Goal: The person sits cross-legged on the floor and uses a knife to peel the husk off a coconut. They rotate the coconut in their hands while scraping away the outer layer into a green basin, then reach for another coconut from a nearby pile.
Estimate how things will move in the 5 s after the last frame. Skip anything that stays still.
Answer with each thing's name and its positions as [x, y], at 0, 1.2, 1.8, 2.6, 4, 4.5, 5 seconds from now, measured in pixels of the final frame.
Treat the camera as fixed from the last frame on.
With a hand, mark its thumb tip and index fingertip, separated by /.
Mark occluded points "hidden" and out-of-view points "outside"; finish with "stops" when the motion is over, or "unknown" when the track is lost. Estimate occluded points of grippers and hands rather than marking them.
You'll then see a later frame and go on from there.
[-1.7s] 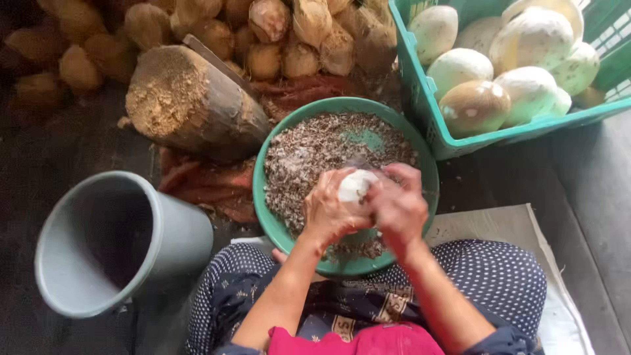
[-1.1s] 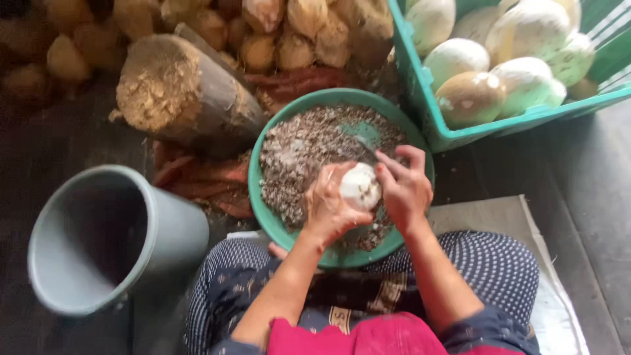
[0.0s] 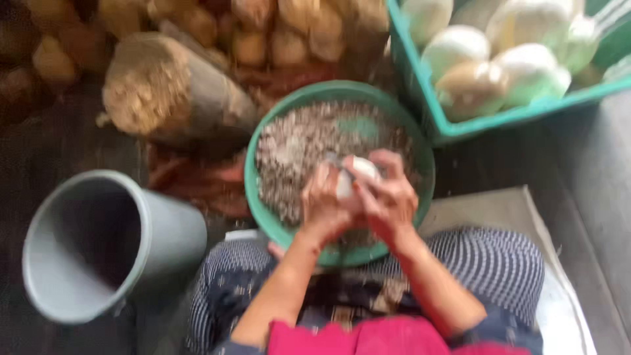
partly peeled white coconut: [356, 180] [360, 189] [359, 190] [364, 200] [358, 190] [354, 191] [357, 184]
curved peeling knife: [347, 169] [377, 156] [377, 151] [388, 164] [348, 191] [371, 163] [346, 181]
left hand: [360, 208]/[346, 173] [376, 222]/[357, 165] [378, 225]/[344, 165] [374, 242]/[351, 172] [371, 209]/[354, 168] [377, 221]/[351, 167] [361, 192]/[352, 169]
right hand: [360, 182]/[351, 168] [375, 172]/[391, 156] [381, 160]/[383, 155] [385, 171]/[379, 168] [357, 199]/[354, 186] [375, 175]/[373, 167] [358, 187]/[351, 184]

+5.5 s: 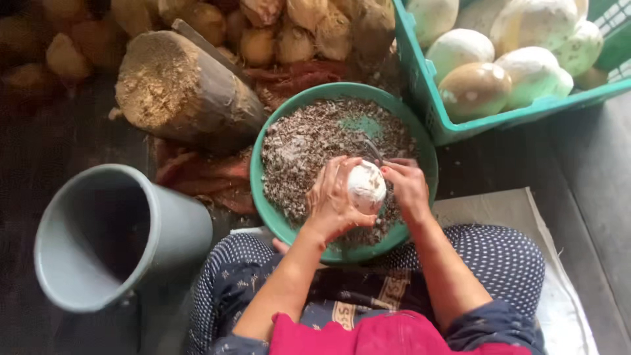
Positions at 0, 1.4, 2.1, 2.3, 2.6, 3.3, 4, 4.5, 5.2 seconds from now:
curved peeling knife: [380, 158] [386, 176] [387, 166] [379, 164] [382, 151] [381, 151] [349, 191] [361, 165] [391, 154]
left hand: [375, 221]/[360, 162] [371, 227]/[368, 159] [383, 222]/[360, 156] [376, 220]/[363, 157] [376, 224]/[367, 158] [367, 232]/[371, 163] [374, 209]/[366, 161] [381, 206]/[370, 160] [373, 217]/[363, 150]
right hand: [382, 168]/[380, 161] [382, 168]/[375, 165] [380, 170]/[374, 167] [385, 172]/[377, 169] [384, 158]/[402, 147] [382, 160]/[378, 168] [366, 197]/[358, 185] [372, 175]/[371, 169] [391, 152]/[381, 149]

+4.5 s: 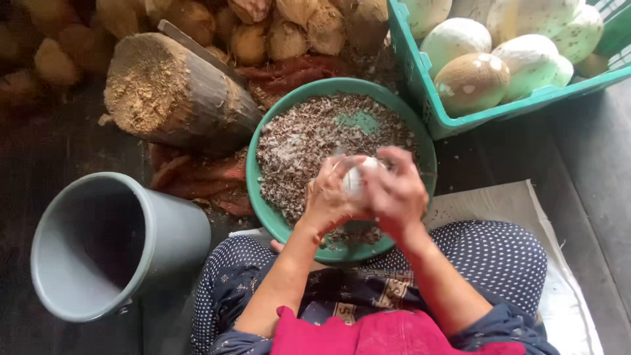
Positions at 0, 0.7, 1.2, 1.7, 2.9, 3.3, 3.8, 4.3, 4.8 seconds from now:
partly peeled white coconut: [360, 181] [361, 181] [367, 184] [364, 170] [364, 175] [361, 171] [363, 170] [362, 165] [355, 166]
curved peeling knife: [353, 164] [384, 151] [396, 156] hidden [387, 155] [371, 135] [371, 131] [343, 149] [356, 136]
left hand: [375, 205]/[362, 158] [367, 216]/[354, 148] [382, 219]/[359, 153] [381, 183]/[355, 147] [386, 201]/[360, 147] [386, 193]/[364, 146] [389, 208]/[362, 150] [377, 190]/[361, 153] [385, 192]/[362, 151]
right hand: [365, 173]/[364, 167] [384, 149]/[373, 145] [389, 158]/[381, 155] [372, 172]/[367, 168] [383, 152]/[374, 149] [377, 147]/[373, 146] [375, 139]/[372, 133] [358, 163]/[358, 161] [372, 150]/[364, 141]

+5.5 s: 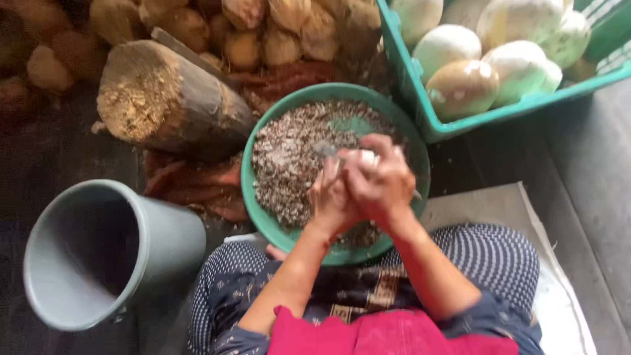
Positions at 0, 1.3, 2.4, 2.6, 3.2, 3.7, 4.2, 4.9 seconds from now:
partly peeled white coconut: [360, 170] [364, 182] [361, 169] [363, 172] [359, 174] [357, 172] [356, 172] [367, 172]
curved peeling knife: [335, 155] [398, 156] [353, 147] [382, 133] [373, 133] [361, 136] [358, 137] [348, 185]
left hand: [376, 202]/[354, 161] [381, 221]/[356, 163] [375, 187]/[364, 153] [379, 211]/[364, 155] [376, 205]/[356, 148] [379, 205]/[359, 148] [378, 207]/[360, 148] [379, 190]/[364, 149]
right hand: [347, 164]/[347, 159] [393, 155]/[383, 150] [364, 160]/[364, 153] [381, 144]/[371, 141] [374, 139]/[369, 138] [370, 149]/[367, 141] [365, 151]/[365, 139] [358, 193]/[356, 179]

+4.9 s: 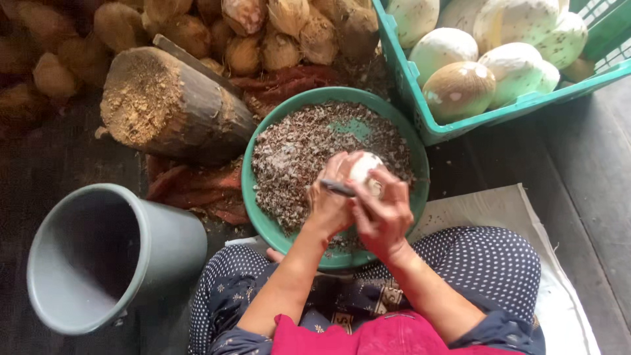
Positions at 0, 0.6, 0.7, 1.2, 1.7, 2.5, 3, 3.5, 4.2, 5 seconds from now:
curved peeling knife: [344, 189] [377, 145] [377, 146] [370, 146] [342, 171] [368, 165] [383, 161] [382, 168] [374, 145] [369, 145]
left hand: [375, 195]/[360, 155] [381, 210]/[360, 153] [380, 218]/[356, 159] [374, 218]/[353, 161] [359, 188]/[354, 158] [372, 221]/[354, 161] [371, 230]/[342, 163] [380, 225]/[345, 156] [376, 212]/[351, 156] [380, 215]/[357, 158]
right hand: [354, 198]/[352, 184] [376, 145]/[365, 144] [375, 151]/[364, 148] [368, 153]/[370, 155] [357, 183]/[352, 168] [364, 163]/[361, 168] [380, 157]/[369, 156] [378, 161]/[369, 159] [373, 153]/[371, 151] [374, 155]/[369, 165]

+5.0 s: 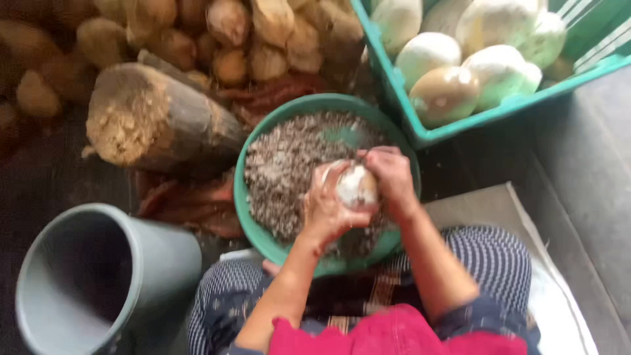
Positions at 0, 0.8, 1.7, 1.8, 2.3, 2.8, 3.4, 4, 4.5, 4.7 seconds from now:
curved peeling knife: [361, 150] [376, 153] [367, 141] [370, 144] [357, 161] [357, 154] [371, 156] [369, 145] [375, 158] [373, 161]
left hand: [375, 221]/[350, 164] [370, 224]/[349, 165] [371, 211]/[348, 154] [370, 216]/[347, 156] [366, 219]/[343, 161] [365, 219]/[346, 164] [371, 220]/[329, 159] [373, 217]/[352, 161] [369, 229]/[336, 164] [364, 239]/[335, 170]
right hand: [366, 160]/[362, 171] [372, 165]/[362, 160] [368, 148]/[363, 147] [371, 154]/[359, 147] [366, 177]/[358, 170] [358, 164]/[357, 162] [371, 165]/[366, 158] [370, 158]/[378, 150] [372, 165]/[365, 161] [370, 167]/[365, 163]

